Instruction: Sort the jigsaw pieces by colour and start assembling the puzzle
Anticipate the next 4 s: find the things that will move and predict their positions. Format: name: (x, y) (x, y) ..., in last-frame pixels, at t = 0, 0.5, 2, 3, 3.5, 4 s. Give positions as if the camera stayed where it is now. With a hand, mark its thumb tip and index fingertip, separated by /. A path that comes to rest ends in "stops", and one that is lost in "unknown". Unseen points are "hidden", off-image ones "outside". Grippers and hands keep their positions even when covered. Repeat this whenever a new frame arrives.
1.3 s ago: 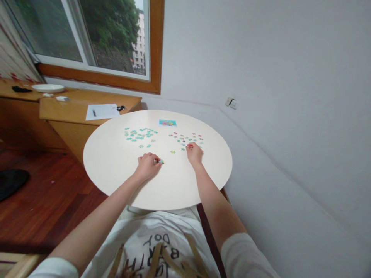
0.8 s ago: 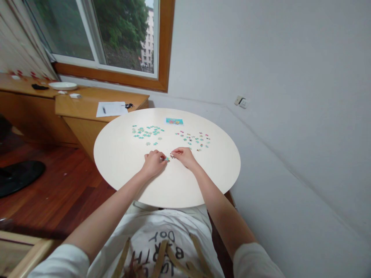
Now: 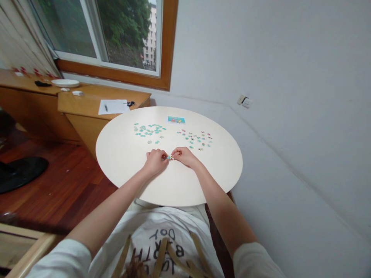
left hand: (167, 159)/(167, 159) (168, 159)/(167, 159) (161, 155)/(165, 156) stops
right hand: (172, 157)/(171, 156) (169, 160)/(174, 156) (193, 140)/(194, 145) (195, 141)/(195, 145) (204, 139)/(202, 144) (201, 138)/(205, 144)

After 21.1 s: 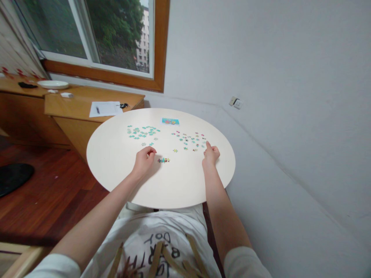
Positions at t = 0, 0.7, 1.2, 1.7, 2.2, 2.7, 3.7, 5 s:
left hand: (152, 155)/(156, 155) (152, 155)/(156, 155) (152, 155)/(156, 155) (152, 155)/(156, 155) (152, 155)/(156, 155) (152, 155)/(156, 155) (158, 161)/(165, 161) (161, 162)/(164, 158)

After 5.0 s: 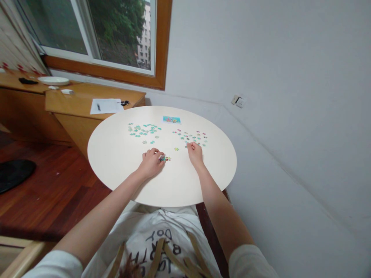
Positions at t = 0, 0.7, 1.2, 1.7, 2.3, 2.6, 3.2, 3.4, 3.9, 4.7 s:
joined section of teal and multicoloured jigsaw pieces: (164, 158) (164, 158) (164, 158) (175, 155) (175, 157) (175, 159) (174, 158) (174, 159) (175, 158) (175, 154)
yellow, red and black jigsaw piece: (169, 158) (169, 158) (175, 156) (180, 154) (180, 156) (179, 157) (179, 156) (179, 157) (179, 155) hidden
left hand: (163, 160)/(165, 157) (162, 160)/(164, 157) (176, 178)/(175, 166) (184, 175)/(186, 165) (184, 177)/(189, 168) (184, 181)/(188, 170) (184, 178)/(188, 170) (184, 179)/(187, 172) (184, 180)/(186, 171) (185, 176)/(188, 166)
right hand: (188, 143)/(190, 149) (194, 144)/(195, 142) (207, 140)/(207, 138) (207, 147)/(205, 146) (207, 147)/(203, 147) (203, 146)/(200, 146) (180, 145)/(176, 146) (178, 149)/(176, 149) (181, 145)/(179, 148) (178, 151)/(179, 150)

